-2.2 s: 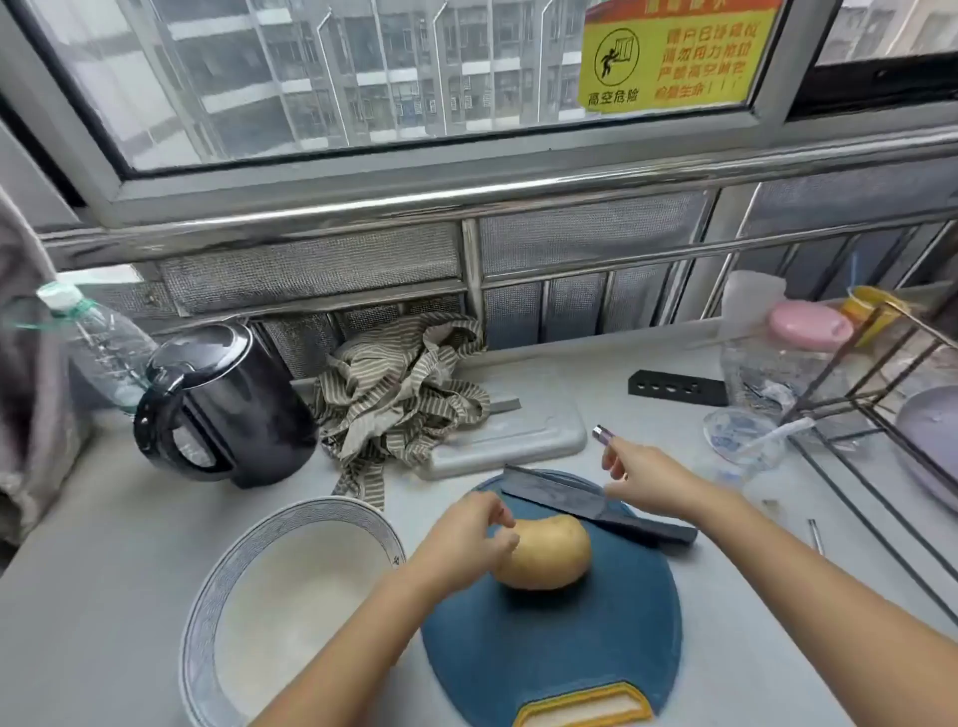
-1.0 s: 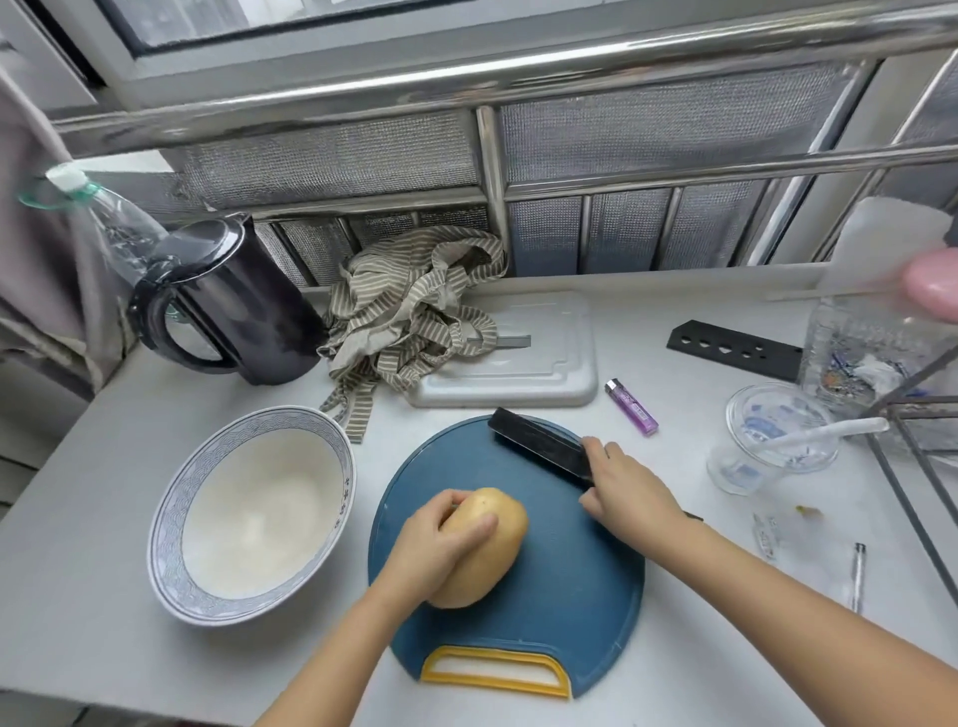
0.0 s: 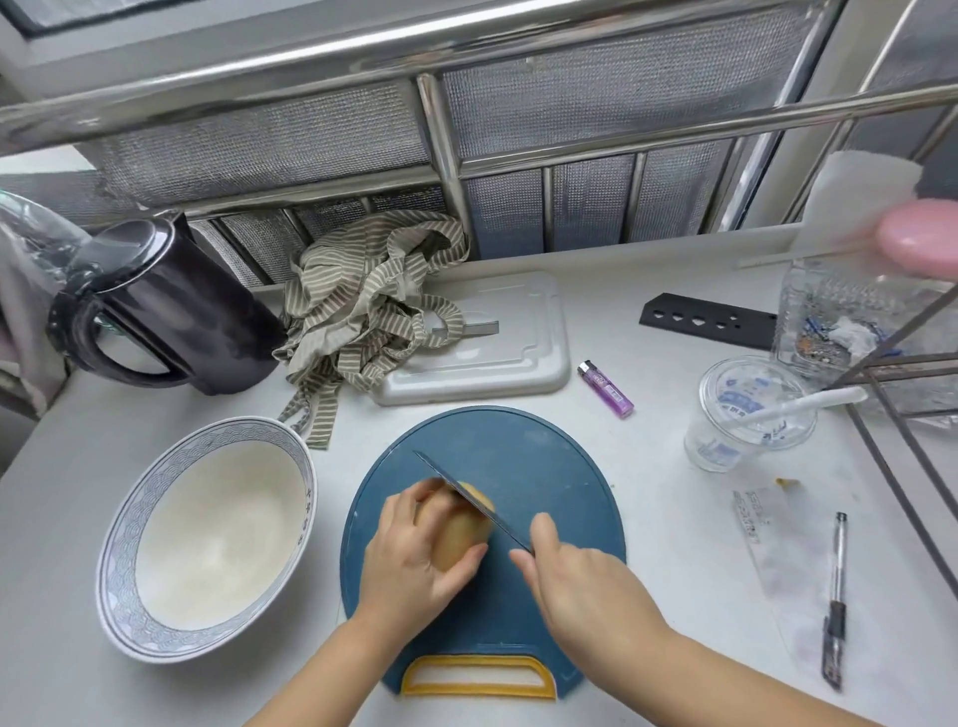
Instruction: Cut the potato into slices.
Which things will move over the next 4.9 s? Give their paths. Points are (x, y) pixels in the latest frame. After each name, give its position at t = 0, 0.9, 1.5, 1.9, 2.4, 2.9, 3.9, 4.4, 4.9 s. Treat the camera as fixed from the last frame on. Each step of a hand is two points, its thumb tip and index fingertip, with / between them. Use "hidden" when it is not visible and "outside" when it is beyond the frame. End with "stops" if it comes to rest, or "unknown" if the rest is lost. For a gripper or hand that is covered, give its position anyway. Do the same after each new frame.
black kitchen knife: (513, 537) (522, 524) (506, 517) (504, 519) (531, 514) (526, 528) (503, 524) (501, 528) (523, 534)
right hand: (519, 544)/(548, 552) (521, 528)/(544, 545) (503, 520)/(522, 534) (502, 528)/(513, 529) (530, 503)/(550, 528) (525, 524)/(543, 544) (500, 519)/(515, 539) (496, 528)/(505, 538) (525, 535)/(519, 546)

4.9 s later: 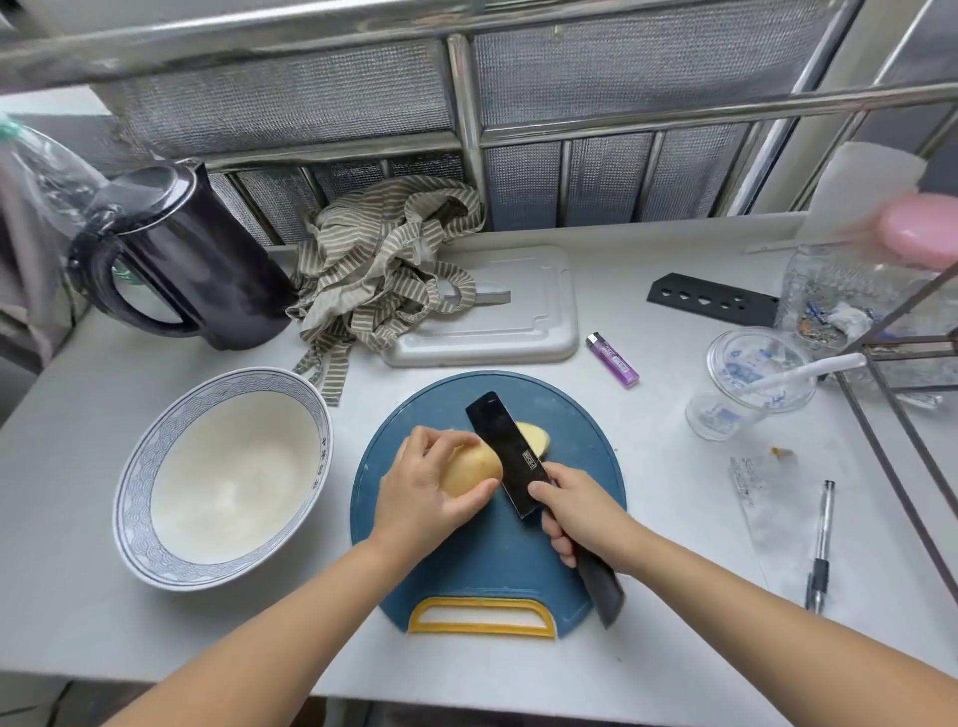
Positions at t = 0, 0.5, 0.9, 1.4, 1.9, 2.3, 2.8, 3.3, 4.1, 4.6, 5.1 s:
black kitchen knife: (531, 487) (541, 481) (542, 482) (542, 481) (510, 474) (507, 478) (512, 501) (494, 503) (551, 482) (543, 471) (536, 481)
right hand: (533, 488)/(528, 497) (546, 472)/(555, 497) (548, 474)/(553, 500) (548, 474)/(550, 496) (513, 471)/(520, 494) (507, 475)/(516, 499) (514, 502)/(521, 519) (493, 501)/(501, 515) (549, 481)/(558, 489) (543, 462)/(553, 484) (538, 470)/(549, 494)

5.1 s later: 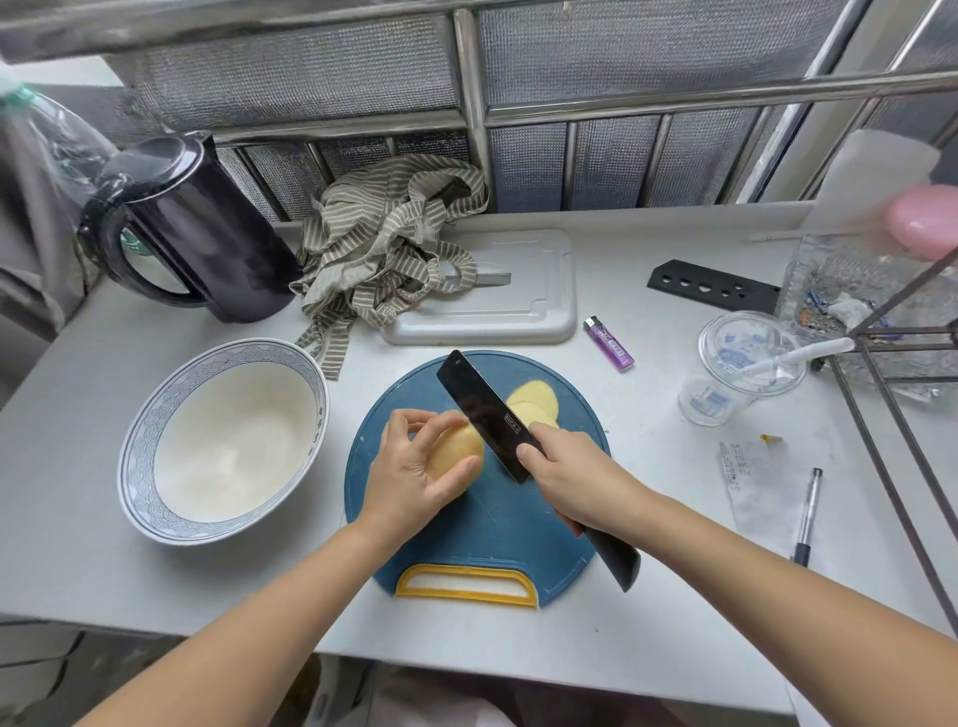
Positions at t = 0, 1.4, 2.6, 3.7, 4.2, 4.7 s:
yellow-brown potato: (451, 451) (446, 448) (438, 433) (429, 441) (409, 449) (421, 463)
black kitchen knife: (522, 454) (499, 451) (483, 461) (461, 471) (482, 479) (531, 449)
left hand: (475, 459)/(464, 419) (473, 454)/(461, 413) (465, 433)/(455, 403) (456, 423)/(446, 400) (411, 396)/(413, 397) (436, 429)/(408, 418)
right hand: (525, 444)/(534, 467) (503, 443)/(504, 464) (487, 456)/(489, 478) (460, 478)/(465, 477) (488, 477)/(490, 493) (530, 452)/(539, 465)

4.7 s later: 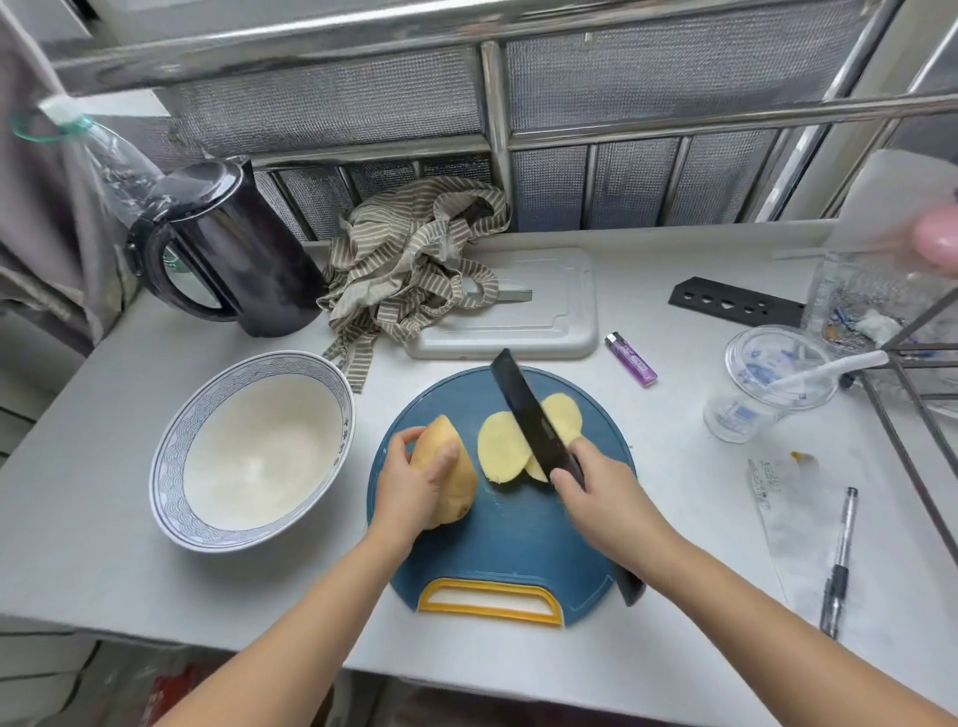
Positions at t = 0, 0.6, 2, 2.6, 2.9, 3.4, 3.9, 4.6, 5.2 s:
black kitchen knife: (557, 462) (489, 494) (486, 507) (491, 494) (480, 485) (472, 483) (481, 502) (473, 485) (497, 490)
left hand: (460, 441)/(432, 430) (446, 437)/(423, 439) (433, 436)/(420, 449) (439, 442)/(417, 450) (442, 446)/(418, 449) (436, 443)/(417, 448) (434, 444)/(417, 448) (451, 453)/(423, 448) (446, 463)/(421, 451)
right hand: (555, 465)/(565, 478) (488, 510)/(492, 499) (488, 526)/(506, 534) (492, 512)/(503, 515) (483, 501)/(496, 507) (474, 503)/(484, 500) (489, 524)/(499, 527) (477, 498)/(482, 498) (502, 498)/(510, 517)

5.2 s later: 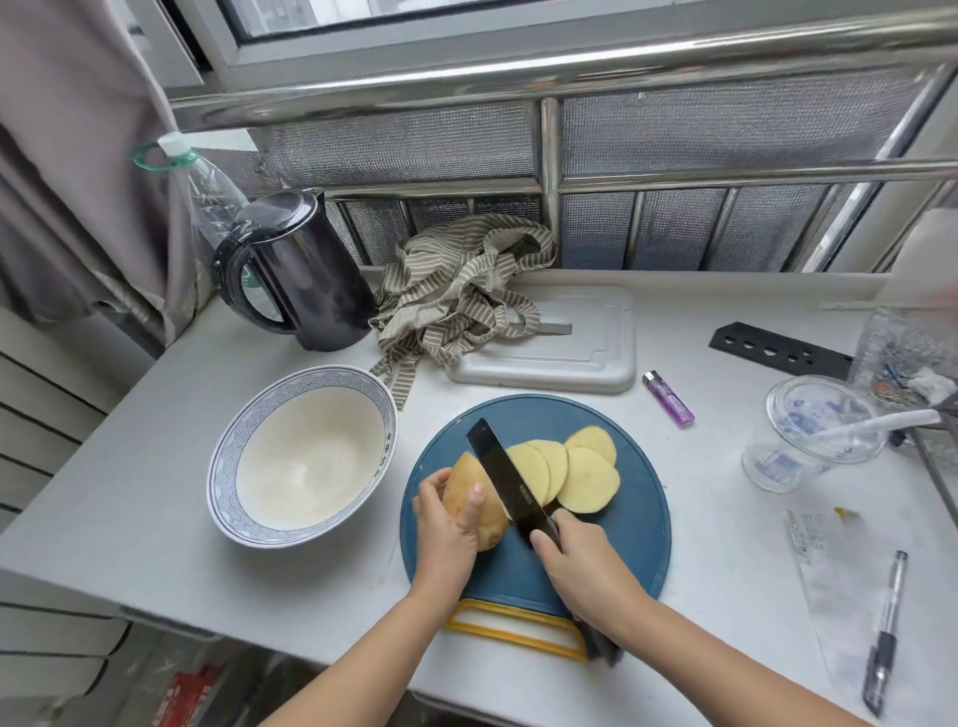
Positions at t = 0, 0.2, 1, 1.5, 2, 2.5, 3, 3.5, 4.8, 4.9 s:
black kitchen knife: (528, 516) (537, 507) (525, 527) (523, 519) (520, 518) (513, 515) (505, 529) (495, 529) (501, 526) (504, 525)
left hand: (483, 483)/(457, 471) (474, 476)/(452, 468) (482, 471)/(468, 494) (483, 470)/(452, 488) (480, 470)/(451, 488) (481, 479)/(451, 488) (473, 470)/(459, 499) (465, 476)/(453, 488) (474, 481)/(458, 486) (465, 471)/(455, 482)
right hand: (534, 524)/(540, 544) (537, 513)/(545, 532) (525, 537)/(540, 550) (528, 535)/(543, 550) (526, 534)/(540, 549) (516, 525)/(531, 538) (506, 537)/(516, 548) (497, 540)/(507, 537) (513, 537)/(515, 541) (508, 531)/(516, 544)

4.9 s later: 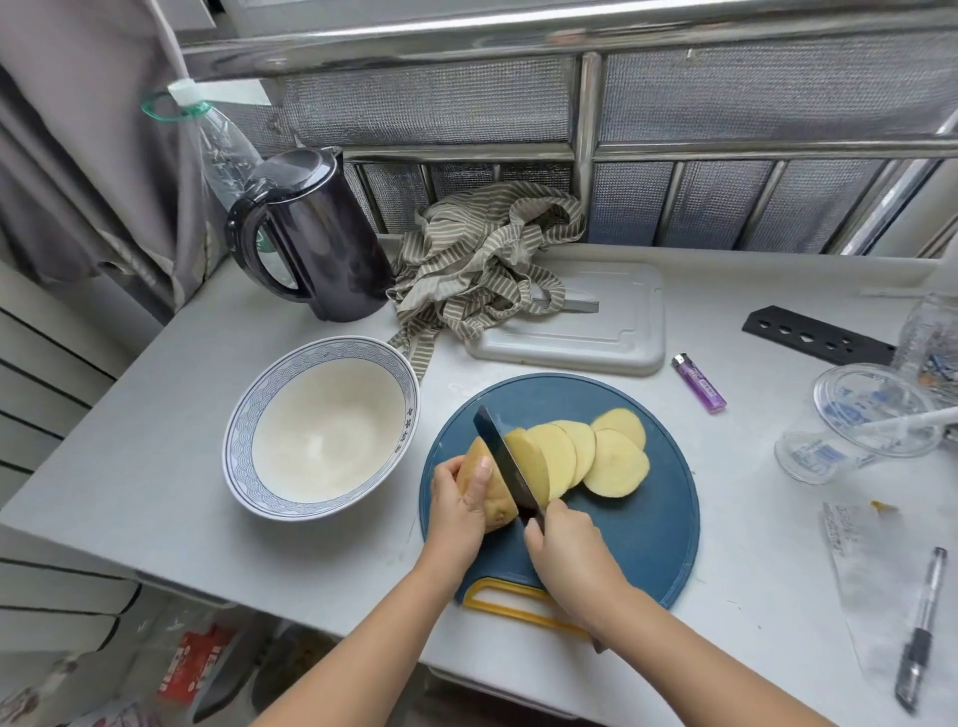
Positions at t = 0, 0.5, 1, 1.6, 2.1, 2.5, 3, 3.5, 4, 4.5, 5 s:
black kitchen knife: (528, 507) (572, 472) (537, 521) (533, 525) (534, 516) (520, 510) (521, 499) (521, 531) (513, 533) (507, 521) (513, 511)
left hand: (492, 450)/(478, 461) (500, 462)/(479, 471) (490, 465)/(476, 470) (479, 459)/(479, 491) (499, 470)/(479, 473) (486, 467)/(472, 485) (500, 465)/(477, 492) (484, 460)/(473, 483) (480, 460)/(476, 487) (478, 455)/(472, 486) (495, 469)/(473, 485)
right hand: (533, 513)/(540, 526) (575, 478)/(587, 510) (542, 532)/(557, 547) (537, 543)/(543, 553) (545, 528)/(556, 541) (533, 523)/(541, 531) (530, 515)/(533, 514) (541, 563)/(541, 565) (524, 562)/(527, 560) (517, 539)/(518, 531) (520, 535)/(519, 533)

